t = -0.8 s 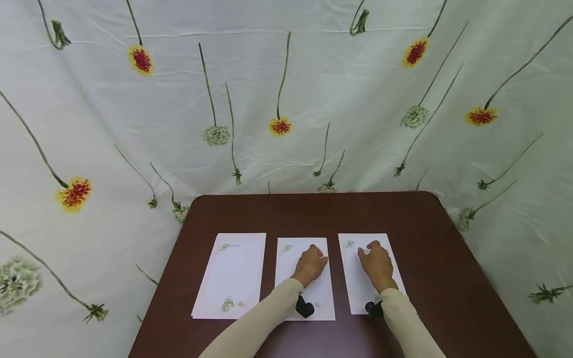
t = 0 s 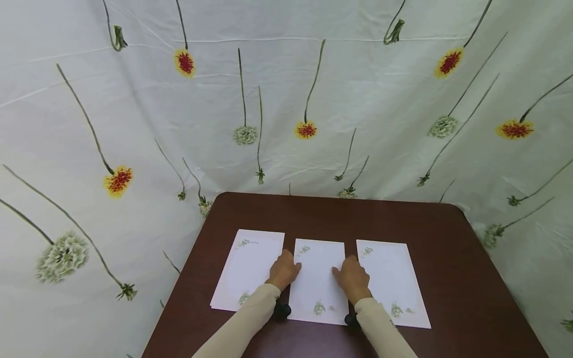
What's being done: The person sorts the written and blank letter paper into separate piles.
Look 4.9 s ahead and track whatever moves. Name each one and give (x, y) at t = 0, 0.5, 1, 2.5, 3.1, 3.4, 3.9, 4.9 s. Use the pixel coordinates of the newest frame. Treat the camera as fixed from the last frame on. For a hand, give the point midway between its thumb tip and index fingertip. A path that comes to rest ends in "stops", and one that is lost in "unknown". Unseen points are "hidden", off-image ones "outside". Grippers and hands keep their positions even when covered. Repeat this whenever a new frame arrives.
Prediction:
blank floral letter paper sheet: (319, 278) (319, 278) (319, 277) (320, 279) (321, 279) (321, 277) (320, 277) (362, 270)
left hand: (283, 260) (283, 261) (284, 263) (288, 261) (285, 258) (284, 257) (284, 256) (323, 249)
right hand: (330, 266) (330, 269) (330, 270) (330, 268) (331, 269) (331, 267) (335, 263) (376, 254)

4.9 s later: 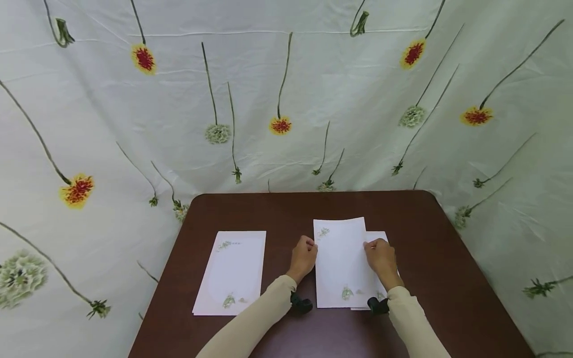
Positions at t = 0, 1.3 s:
blank floral letter paper sheet: (343, 262) (369, 266)
left hand: (303, 245) (330, 253)
right hand: (355, 245) (380, 251)

